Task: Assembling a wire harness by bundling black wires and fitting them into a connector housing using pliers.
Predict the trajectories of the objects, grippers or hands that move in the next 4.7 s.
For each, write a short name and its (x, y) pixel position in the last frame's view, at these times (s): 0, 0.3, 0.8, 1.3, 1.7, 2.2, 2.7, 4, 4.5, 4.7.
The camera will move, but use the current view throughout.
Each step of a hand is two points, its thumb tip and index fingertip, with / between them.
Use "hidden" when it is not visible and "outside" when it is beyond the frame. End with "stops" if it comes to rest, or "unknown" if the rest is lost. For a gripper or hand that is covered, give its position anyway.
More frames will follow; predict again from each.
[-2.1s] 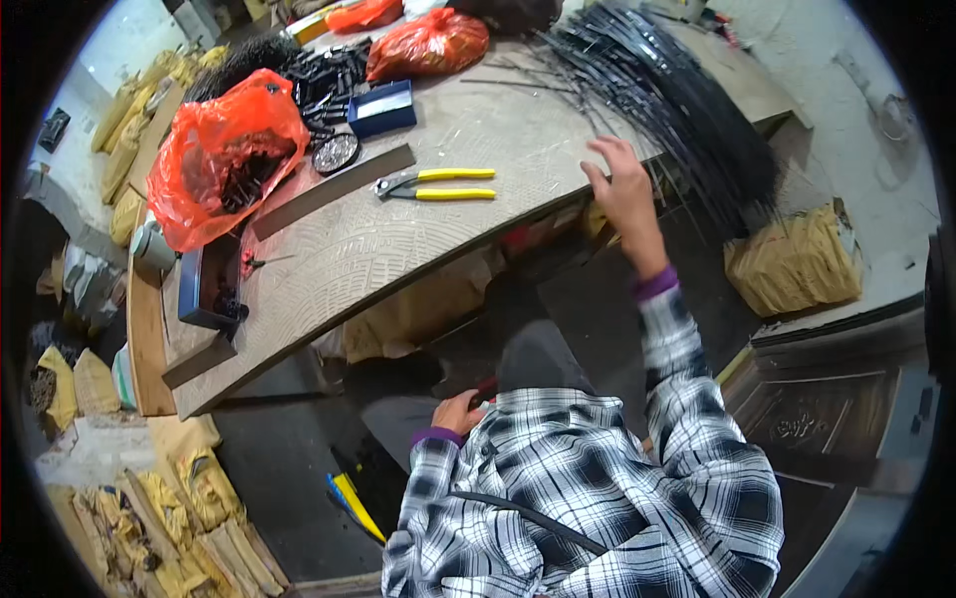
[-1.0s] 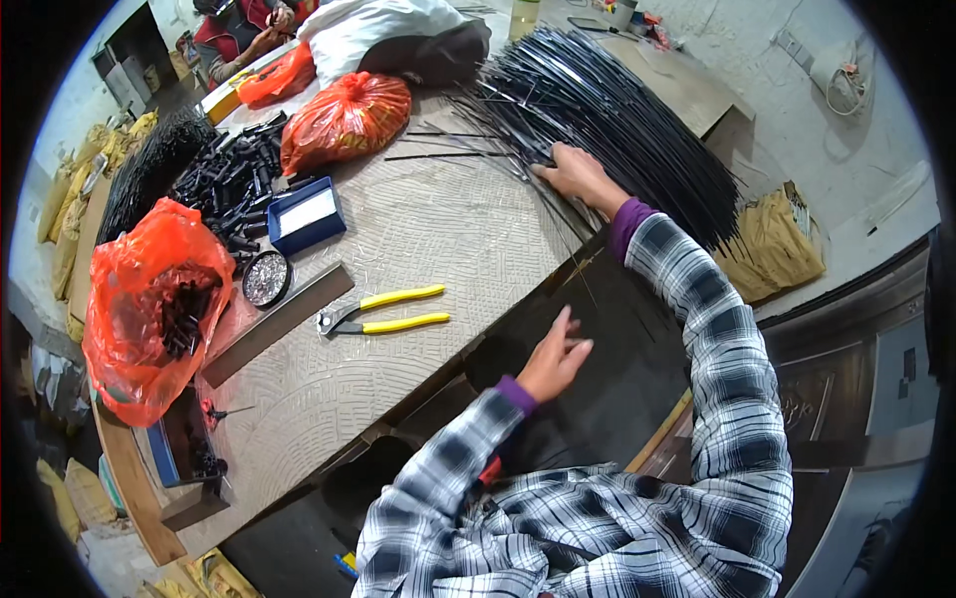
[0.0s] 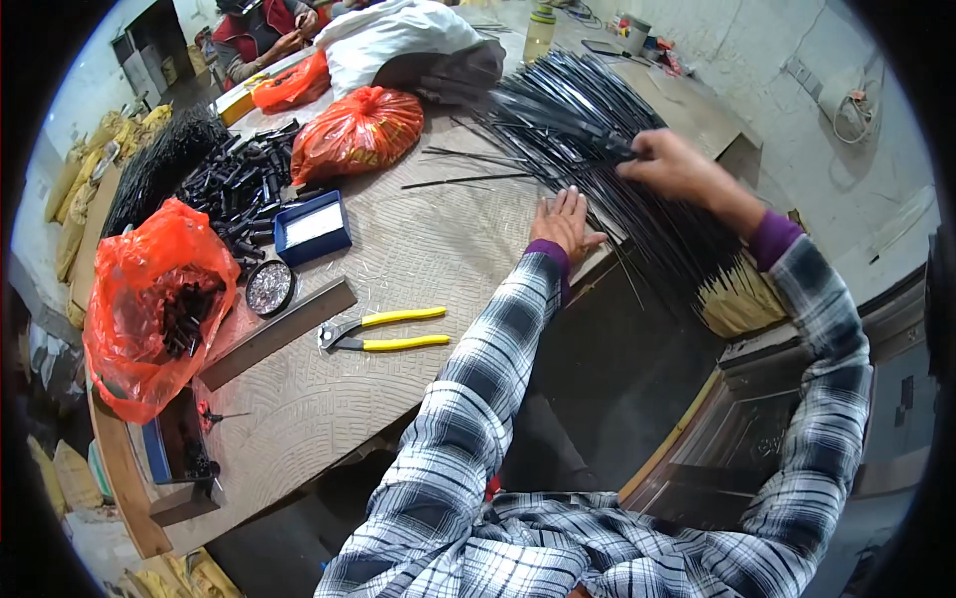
bundle of black wire ribs: (605, 141) (622, 3) (438, 56) (405, 200) (373, 150) (336, 318) (365, 274) (341, 297) (303, 305) (313, 318)
single black wire rib: hidden hidden hidden hidden hidden hidden hidden (394, 261) (461, 101) (488, 128)
left hand: (604, 240)/(581, 196) (615, 368)/(618, 335) (573, 486)/(588, 454) (369, 155)/(403, 164) (510, 458)/(454, 386) (332, 310)/(357, 293) (352, 275)/(392, 271) (312, 239)/(338, 227) (325, 307)/(331, 240) (336, 330)/(356, 271)
right hand: (621, 168)/(639, 169) (594, 5)/(601, 4) (433, 87)/(454, 76) (439, 322)/(430, 260) (434, 217)/(415, 248) (452, 422)/(438, 373) (399, 348)/(393, 353) (408, 360)/(417, 360) (463, 60)/(454, 83) (522, 162)/(529, 169)

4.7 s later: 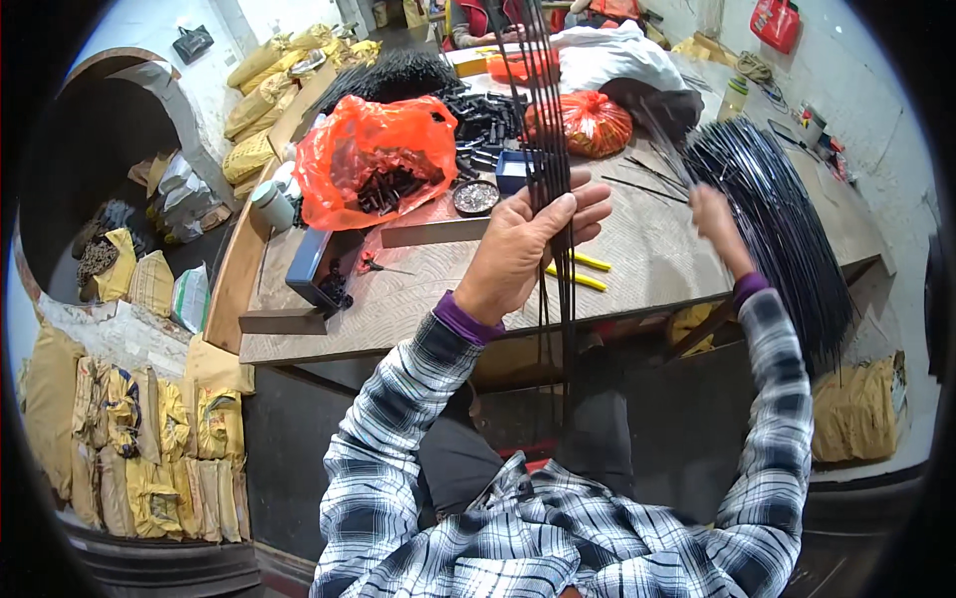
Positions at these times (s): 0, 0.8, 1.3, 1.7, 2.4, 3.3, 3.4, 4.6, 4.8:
bundle of black wire ribs: (551, 187) (518, 202) (506, 226) (521, 252) (508, 242) (478, 327) stops
single black wire rib: (672, 158) (664, 221) stops
left hand: (569, 193)/(585, 177) (512, 202)/(538, 183) (495, 197)/(521, 180) (499, 263)/(470, 194) (498, 308)/(503, 300) (493, 352)/(491, 288) (495, 349)/(493, 287) (469, 324)/(487, 284) (467, 320)/(487, 285)
right hand: (690, 192)/(694, 201) (539, 246)/(529, 257) (525, 277)/(510, 275) (533, 309)/(510, 309) (528, 279)/(498, 285) (491, 378)/(484, 377) (498, 371)/(492, 364) (512, 171)/(507, 165) (500, 207)/(494, 203)

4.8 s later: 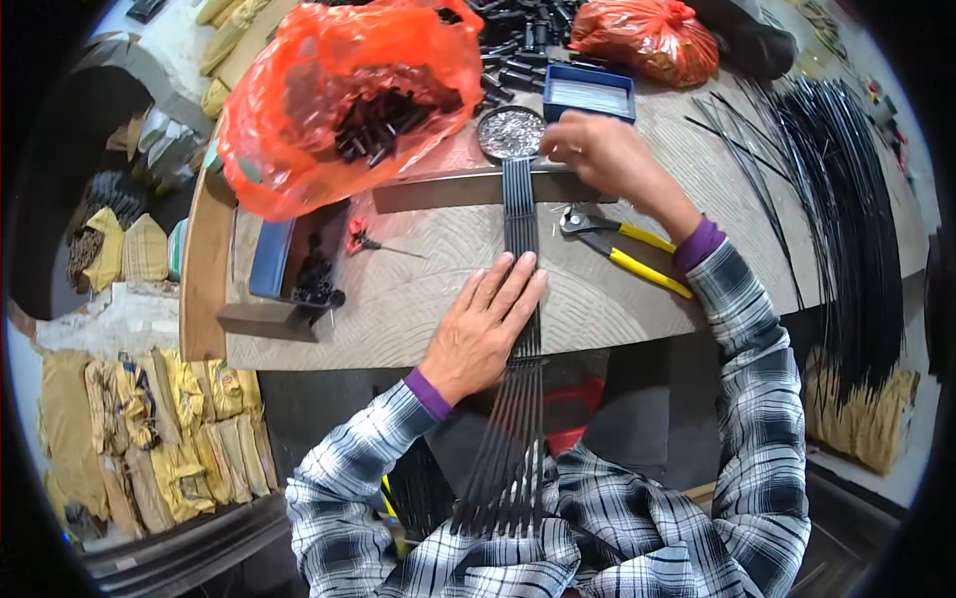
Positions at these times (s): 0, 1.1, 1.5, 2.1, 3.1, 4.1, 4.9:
bundle of black wire ribs: (524, 341) (514, 346) (528, 347) (526, 354) (527, 353) (527, 370) (528, 371)
left hand: (511, 322)/(541, 276) (515, 335)/(534, 275) (523, 336)/(547, 280) (513, 328)/(541, 277) (528, 343)/(541, 278) (552, 389)/(543, 300) (552, 391)/(545, 302)

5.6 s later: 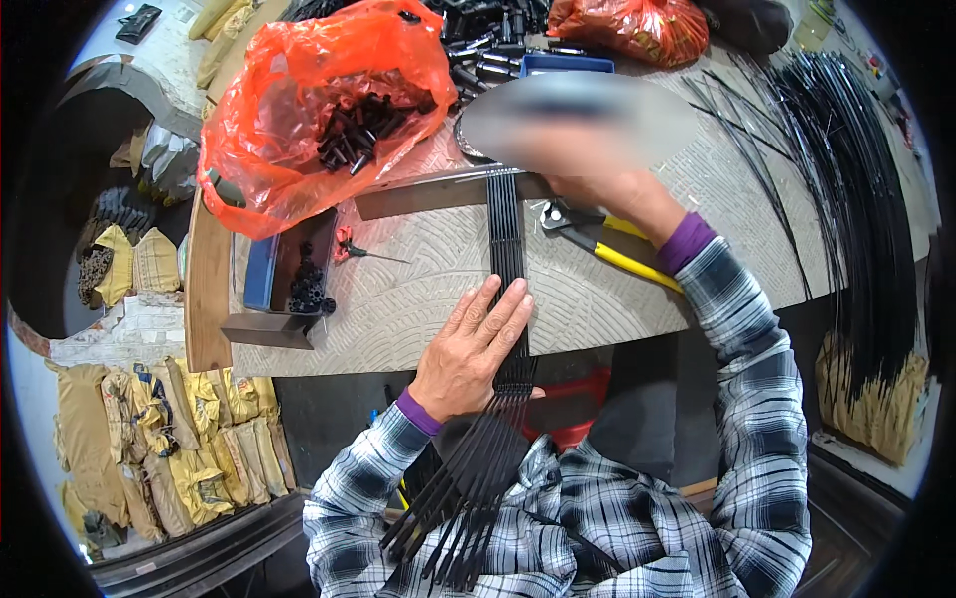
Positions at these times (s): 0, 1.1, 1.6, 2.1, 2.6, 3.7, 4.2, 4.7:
bundle of black wire ribs: (514, 371) (521, 330) (482, 395) (488, 462) (503, 466) (681, 561) (522, 328) (556, 398)
thin silver wire pin: (485, 172) (485, 163) (457, 228) (463, 265) (465, 273) hidden hidden (540, 381)
thin silver wire pin: hidden hidden (630, 413) (544, 412) (558, 470) (506, 415) (529, 394) (548, 377)
left hand: (541, 389)/(530, 301) (505, 321)/(528, 276) (527, 435)/(509, 314) (513, 447)/(537, 395) (547, 463)/(561, 416) (606, 447)/(605, 436) (535, 387)/(530, 378) (574, 491)/(568, 487)
right hand: (530, 156)/(536, 149) (579, 78)/(576, 76) (658, 402)/(653, 419) (599, 415)/(556, 429) (610, 445)/(567, 492) unknown

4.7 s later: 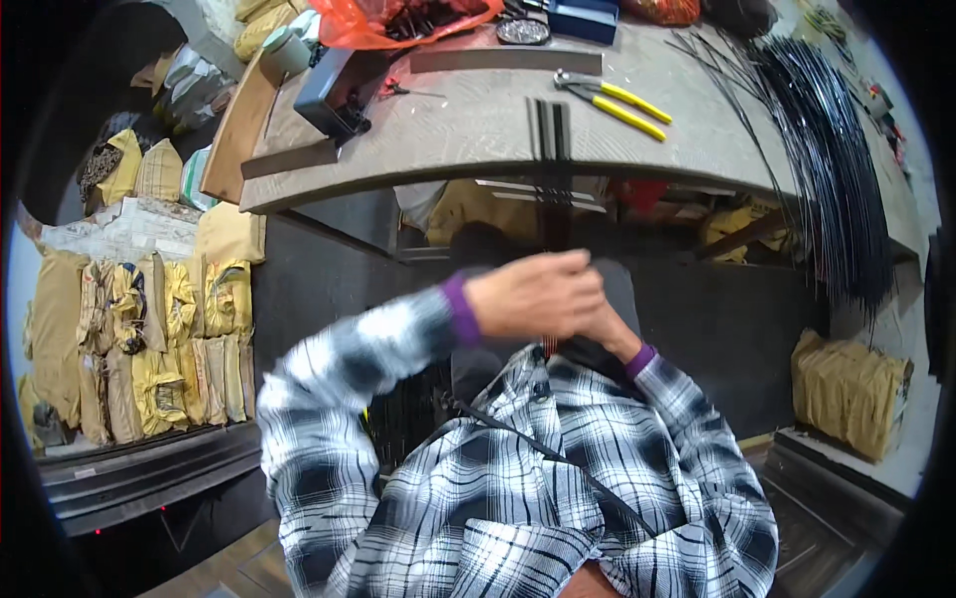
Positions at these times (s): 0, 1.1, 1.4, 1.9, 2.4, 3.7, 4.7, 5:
bundle of black wire ribs: (554, 224) (522, 208) (514, 203) (508, 197) (515, 206) (570, 318) stops
thin silver wire pin: (544, 187) (496, 178) (488, 173) (483, 177) (490, 184) (574, 226) (572, 221) (567, 212)
thin silver wire pin: (548, 200) (514, 196) (508, 196) (502, 195) (508, 199) (578, 239) (579, 233) (576, 223)
black plastic connector sleeve: hidden hidden hidden hidden hidden (585, 168) (567, 169) (566, 170)
left hand: (570, 316)/(564, 307) (530, 194)/(541, 206) (525, 193)/(539, 205) (515, 191)/(530, 205) (523, 196)/(539, 211) (564, 250)/(550, 223) (566, 242)/(551, 223) (563, 231)/(553, 221)
right hand: (558, 305)/(545, 299) (454, 14)/(449, 10) outside outside (466, 4)/outside (545, 183)/(546, 182) (525, 187)/(562, 184) (525, 192)/(564, 186)

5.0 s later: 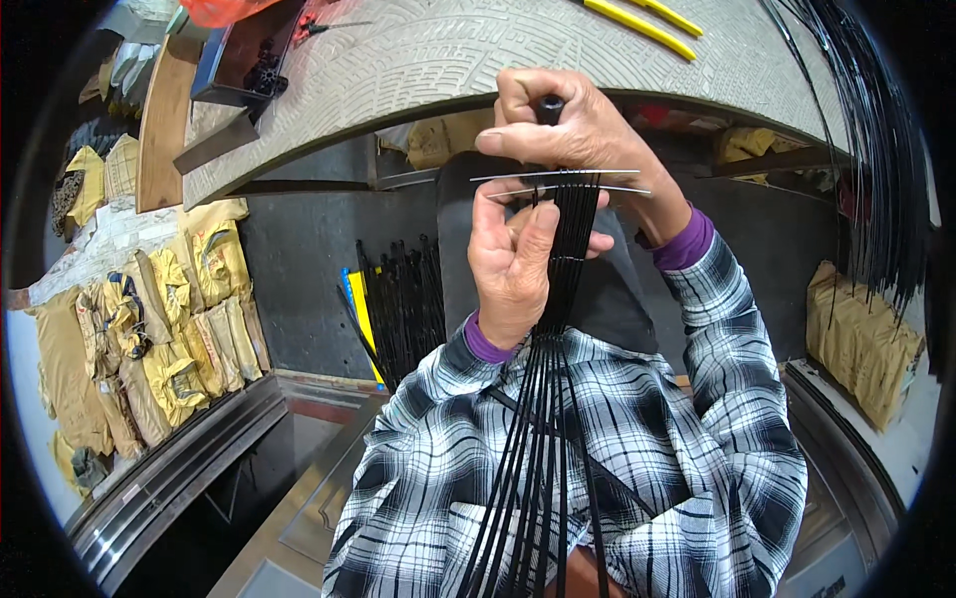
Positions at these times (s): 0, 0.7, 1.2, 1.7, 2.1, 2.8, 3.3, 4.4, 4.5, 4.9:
thin silver wire pin: (554, 173) (578, 196) (577, 193) (558, 176) (553, 170) (521, 169) (527, 178) (506, 189) (508, 190) (517, 200)
thin silver wire pin: (568, 187) (585, 208) (587, 207) (571, 189) (565, 183) (518, 185) (523, 193) (498, 202) (499, 203) (509, 211)
black plastic connector sleeve: (533, 166) (535, 162) (538, 162) (533, 166) (532, 180) (490, 164) (477, 175) (449, 193) (448, 193) (462, 198)
black plastic connector sleeve: (550, 109) (552, 108) (544, 106) (543, 107) (539, 115) (563, 176) (578, 223) (564, 236) stops
left hand: (548, 204)/(535, 181) (562, 226)/(539, 184) (565, 226)/(540, 181) (553, 207)/(534, 183) (545, 200)/(527, 176) (505, 205)/(489, 175) (501, 215)/(473, 184) (457, 230)/(459, 191) (458, 230)/(458, 191) (461, 230)/(469, 197)
right hand: (488, 147)/(547, 133) (505, 126)/(525, 128) (485, 128)/(529, 128) (474, 138)/(537, 142) (474, 153)/(542, 144) (573, 163)/(551, 144) (512, 244)/(517, 200) (498, 248)/(497, 228) stops

